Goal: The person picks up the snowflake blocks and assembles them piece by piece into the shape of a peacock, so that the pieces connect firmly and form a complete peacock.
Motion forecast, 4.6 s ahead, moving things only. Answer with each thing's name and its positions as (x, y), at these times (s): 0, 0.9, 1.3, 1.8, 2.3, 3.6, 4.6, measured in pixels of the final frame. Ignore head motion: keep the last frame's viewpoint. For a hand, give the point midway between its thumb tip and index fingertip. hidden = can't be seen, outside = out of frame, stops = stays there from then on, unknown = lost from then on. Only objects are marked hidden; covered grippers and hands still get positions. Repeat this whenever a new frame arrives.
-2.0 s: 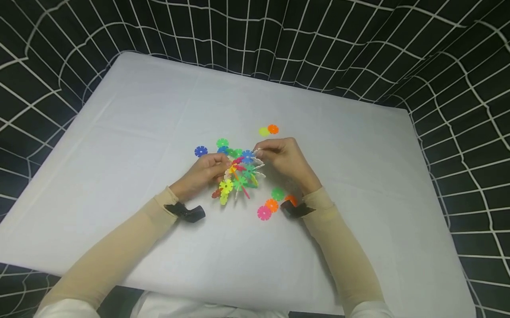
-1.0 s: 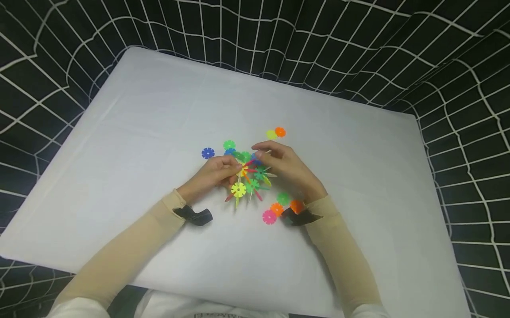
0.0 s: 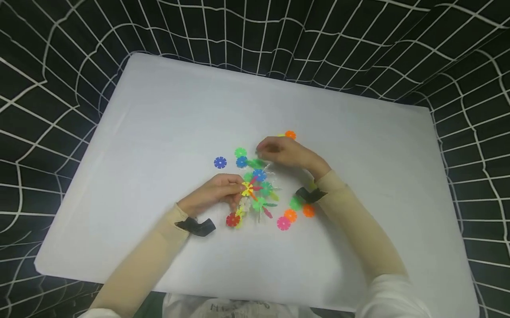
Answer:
multicolored snowflake block assembly: (257, 192) (258, 181) (243, 152) (235, 145) (244, 152) (244, 151) (254, 158)
green and blue snowflake block cluster: (249, 163) (268, 138) (279, 144) (256, 168) (256, 174) (248, 186) (248, 186)
yellow and red snowflake block cluster: (237, 216) (237, 216) (237, 216) (237, 216) (237, 216) (251, 189) hidden
left hand: (248, 193) (249, 185) (241, 168) (236, 161) (242, 166) (241, 166) (253, 175)
right hand: (265, 155) (276, 139) (285, 146) (263, 168) (260, 174) (255, 178) (259, 181)

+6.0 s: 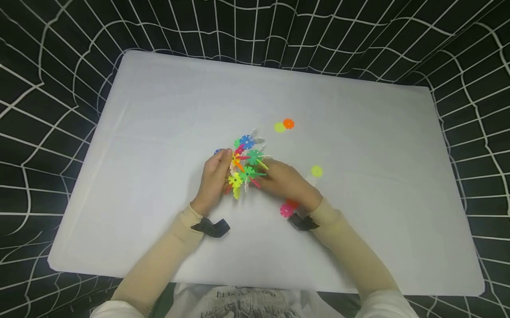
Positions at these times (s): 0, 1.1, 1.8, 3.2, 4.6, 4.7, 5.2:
multicolored snowflake block assembly: (245, 164) (252, 182) (252, 189) (242, 183) (249, 189) stops
green and blue snowflake block cluster: hidden (271, 151) (261, 159) (263, 154) (254, 168) stops
yellow and red snowflake block cluster: (234, 183) (233, 195) (232, 200) (223, 192) (230, 199) stops
left hand: (237, 158) (249, 173) (250, 179) (238, 170) (251, 178) stops
right hand: (258, 175) (280, 153) (269, 161) (268, 160) (263, 170) (262, 165) (258, 165)

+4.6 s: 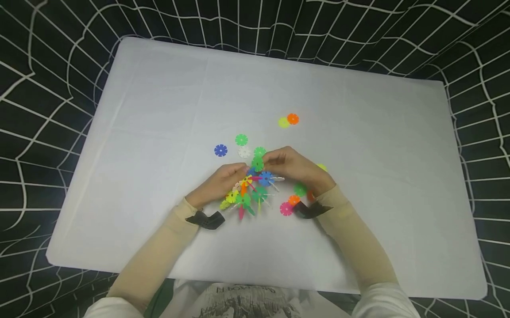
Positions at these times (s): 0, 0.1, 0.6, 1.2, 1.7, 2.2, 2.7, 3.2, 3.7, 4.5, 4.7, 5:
green and blue snowflake block cluster: (256, 166) (256, 165) (254, 168) (253, 166) (248, 157) (245, 155) (254, 163) (254, 159) (254, 159) stops
left hand: (253, 177) (254, 177) (257, 175) (256, 174) (252, 168) (252, 165) (256, 174) stops
right hand: (265, 169) (264, 164) (261, 164) (258, 167) (280, 148) (275, 162) (261, 171) (263, 155) (261, 160) (255, 165) (254, 169) (256, 171)

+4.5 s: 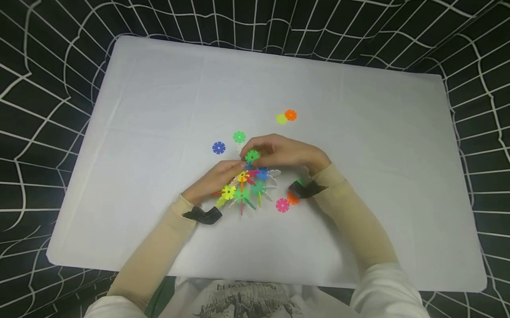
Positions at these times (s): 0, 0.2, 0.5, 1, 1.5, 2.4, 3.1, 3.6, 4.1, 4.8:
multicolored snowflake block assembly: (248, 185) (247, 185) (248, 185) (247, 182) (251, 181) (251, 184) (253, 185) (252, 185) (253, 183) (255, 177)
green and blue snowflake block cluster: (252, 159) (252, 159) (253, 159) (254, 156) (251, 154) (255, 145) (256, 159) (256, 163) (255, 163) (251, 153)
yellow and red snowflake block cluster: (227, 193) (227, 193) (228, 194) (228, 191) (236, 193) (234, 194) (235, 195) (233, 195) (234, 194) (240, 193)
right hand: (252, 162) (251, 166) (253, 168) (254, 164) (251, 154) (258, 149) (259, 154) (259, 157) (258, 155) (325, 163)

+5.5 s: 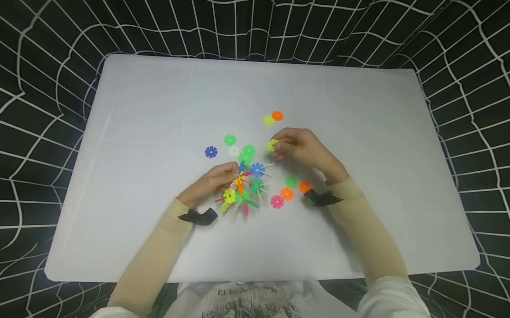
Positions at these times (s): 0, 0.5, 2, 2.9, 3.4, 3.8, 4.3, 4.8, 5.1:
yellow and red snowflake block cluster: (229, 197) (231, 197) (226, 191) (226, 193) (229, 198) (230, 200) (230, 204) stops
yellow snowflake block: (272, 146) (288, 156) (254, 148) (253, 155) (250, 158) (246, 160) (245, 164) stops
left hand: (240, 179) (241, 178) (236, 170) (238, 172) (238, 174) (237, 169) (235, 171) stops
right hand: (280, 147) (295, 151) (265, 150) (263, 160) (259, 161) (255, 162) (252, 168) (262, 147) (255, 151)

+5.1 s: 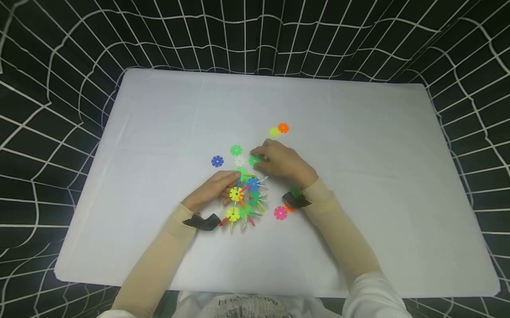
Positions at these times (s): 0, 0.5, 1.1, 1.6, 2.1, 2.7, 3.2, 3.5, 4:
green snowflake block: (254, 161) (254, 162) (250, 168) (250, 169) (248, 171) (247, 165) (249, 166) (250, 165) (244, 161)
white snowflake block: (279, 153) (272, 156) (267, 159) (265, 161) (263, 163) (266, 158) hidden hidden hidden
right hand: (260, 160) (261, 163) (256, 169) (255, 171) (254, 174) (256, 163) (259, 178) (259, 178) (259, 150)

